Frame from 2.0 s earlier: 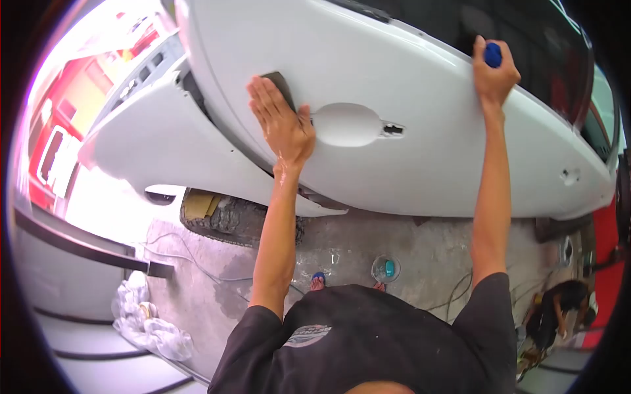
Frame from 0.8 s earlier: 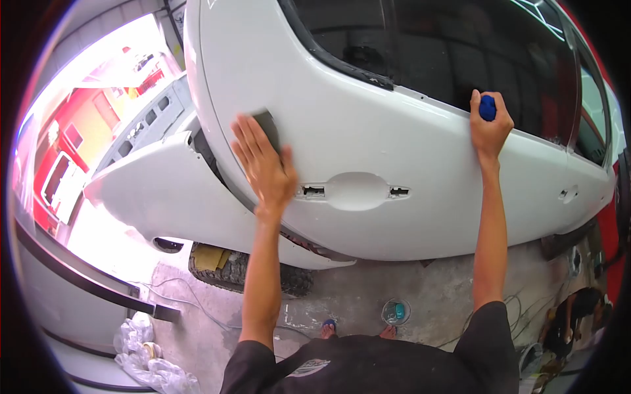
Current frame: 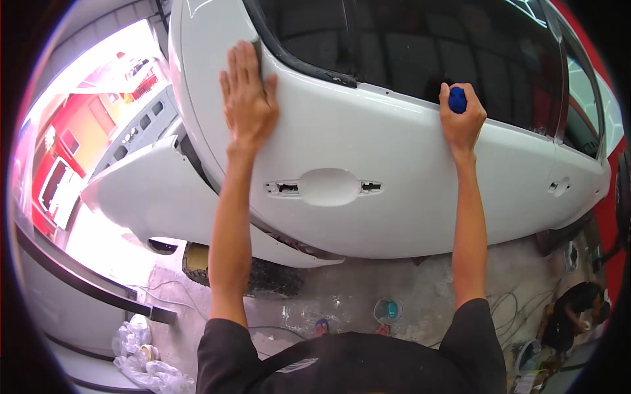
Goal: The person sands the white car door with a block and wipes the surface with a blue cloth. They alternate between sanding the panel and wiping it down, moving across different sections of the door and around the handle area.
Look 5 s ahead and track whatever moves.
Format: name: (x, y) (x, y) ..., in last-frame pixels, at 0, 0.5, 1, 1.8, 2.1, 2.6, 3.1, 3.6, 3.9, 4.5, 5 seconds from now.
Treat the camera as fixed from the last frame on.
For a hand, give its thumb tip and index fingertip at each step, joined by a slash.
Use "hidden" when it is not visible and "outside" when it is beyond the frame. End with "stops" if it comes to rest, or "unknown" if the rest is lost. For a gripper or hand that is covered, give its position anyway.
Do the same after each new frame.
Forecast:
dark gray sanding block: (256, 55) (283, 67) (290, 69) (262, 59) (253, 56) (239, 73) (229, 89) (304, 101) (251, 79) (350, 117) (230, 112)
left hand: (282, 82)/(260, 49) (302, 90)/(281, 55) (297, 85)/(281, 49) outside (256, 38)/(250, 11) (251, 87)/(223, 65) (260, 92)/(229, 75) (328, 121)/(302, 93) (286, 86)/(245, 73) (355, 127)/(319, 98) (272, 118)/(229, 113)

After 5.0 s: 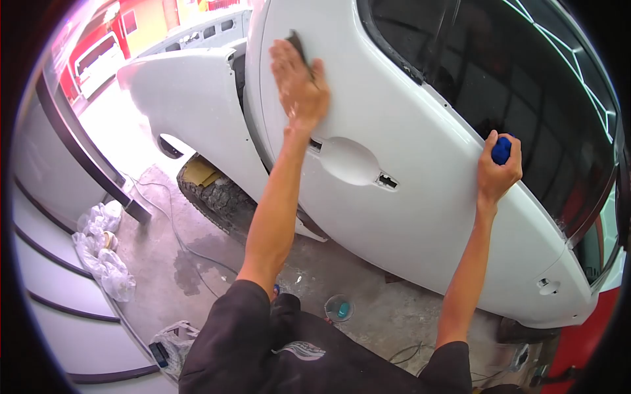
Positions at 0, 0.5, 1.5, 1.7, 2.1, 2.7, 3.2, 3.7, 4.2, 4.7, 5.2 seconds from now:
dark gray sanding block: (298, 48) (291, 59) outside outside outside (345, 19) (352, 46) (318, 33) (370, 94) (324, 67) (322, 80)
left hand: (333, 72)/(296, 49) (312, 77)/(280, 50) outside outside (341, 3)/outside (382, 76)/(381, 36) (359, 56)/(351, 22) (342, 45)/(327, 16) (369, 116)/(358, 78) (331, 83)/(299, 56) (352, 91)/(313, 66)

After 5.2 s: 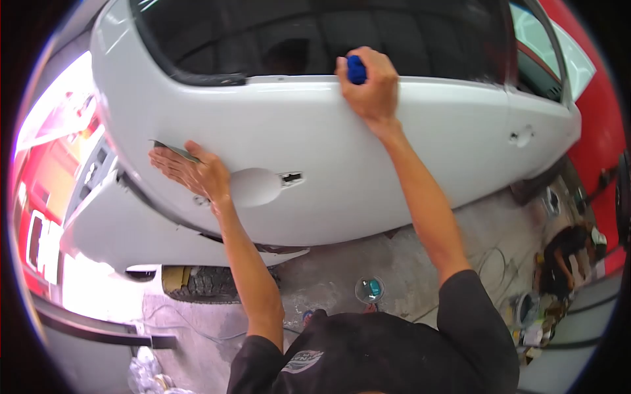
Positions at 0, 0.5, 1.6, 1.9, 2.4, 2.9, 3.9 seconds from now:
dark gray sanding block: (175, 151) (273, 120) (200, 168) (157, 162) (169, 191) (117, 118) (117, 126)
left hand: (200, 140)/(163, 145) (273, 131)/(234, 118) (218, 167)/(187, 165) (175, 166)/(147, 160) (179, 198)/(158, 185) (121, 128)/(107, 111) (121, 135)/(113, 118)

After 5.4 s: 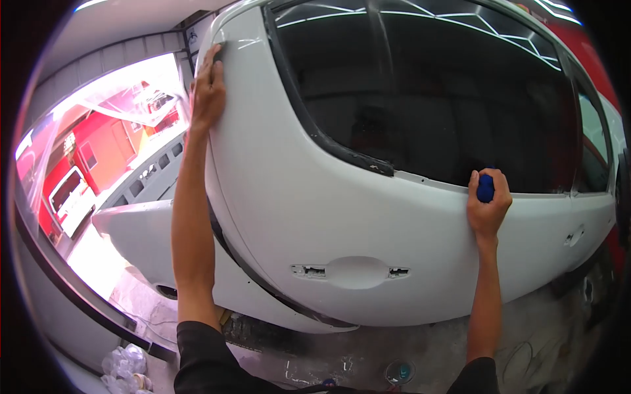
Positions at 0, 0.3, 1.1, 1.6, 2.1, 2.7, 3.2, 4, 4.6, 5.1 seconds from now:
dark gray sanding block: (217, 56) (214, 49) (246, 83) (265, 125) (390, 203) (354, 201) (372, 192) (321, 145) (282, 169) (235, 181)
left hand: (216, 63)/(217, 45) (225, 61)/(213, 47) (258, 86)/(243, 62) (300, 144)/(262, 117) (376, 208)/(352, 167) (348, 195)/(354, 164) (372, 216)/(366, 177) (324, 173)/(313, 129) (298, 187)/(271, 152) (259, 190)/(224, 168)

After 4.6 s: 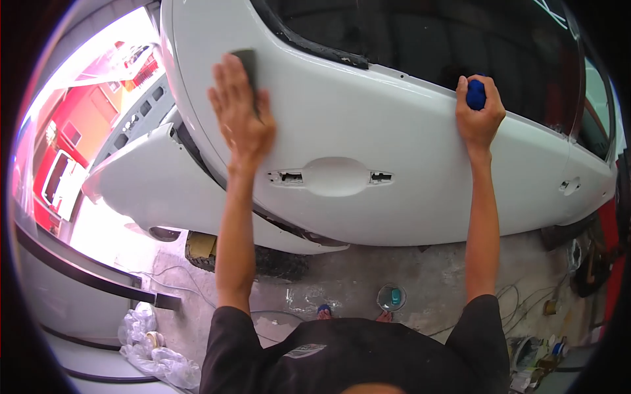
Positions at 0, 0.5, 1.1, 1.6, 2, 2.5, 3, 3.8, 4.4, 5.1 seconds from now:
dark gray sanding block: (246, 71) (202, 93) (247, 155) (227, 192) (262, 271) (254, 266) (251, 251) (293, 270) (326, 264) (326, 275)
blue cloth: (475, 95) (474, 94) (477, 93) (312, 122) (246, 98) outside (184, 103) (248, 98) (270, 76) (249, 61)
left hand: (266, 87)/(235, 56) (226, 97)/(190, 83) (268, 164)/(236, 145) (227, 202)/(230, 188) (262, 280)/(264, 273) (254, 278)/(258, 273) (248, 262)/(251, 255) (289, 278)/(291, 274) (322, 274)/(320, 271) (322, 283)/(323, 279)
right hand: (461, 78)/(470, 82) (461, 79)/(468, 82) (463, 79)/(471, 80) (314, 133)/(296, 95) (252, 97)/(233, 96) outside (187, 115)/(171, 100) (250, 94)/(256, 68) (268, 75)/(277, 46) (246, 56)/(252, 26)

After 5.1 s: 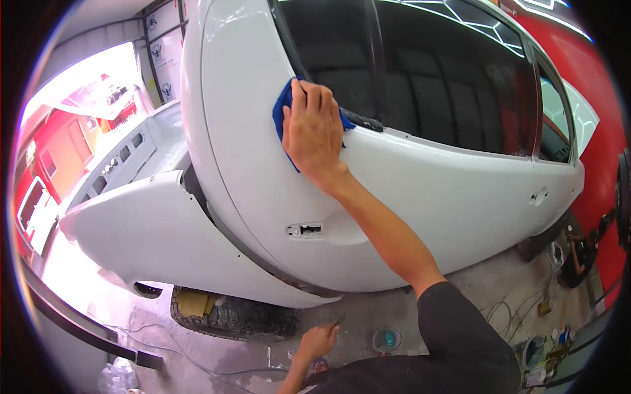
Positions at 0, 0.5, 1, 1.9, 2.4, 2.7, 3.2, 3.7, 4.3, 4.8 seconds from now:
dark gray sanding block: (338, 321) (307, 327) (339, 320) (411, 304) (412, 338) (438, 349) (413, 358) (409, 363) (405, 342) (427, 296)
blue cloth: (289, 116) (236, 50) (331, 197) (403, 320) (390, 347) (391, 355) (398, 344) (376, 339) (402, 341) (403, 302)
left hand: (337, 329)/(335, 326) (305, 336)/(302, 337) (338, 327)/(336, 322) (404, 304)/(420, 304) (406, 331)/(403, 361) (398, 335)/(409, 349) (406, 342)/(404, 342) (378, 342)/(377, 335) (407, 332)/(407, 338) (407, 296)/(408, 289)
right hand: (285, 111)/(297, 84) (216, 34)/(223, 12) (335, 204)/(328, 190) (407, 314)/(415, 296) (413, 341)/(401, 343) (444, 349)/(437, 348) (414, 357)/(408, 354) (407, 360)/(408, 358) (410, 343)/(409, 340) (431, 302)/(425, 295)

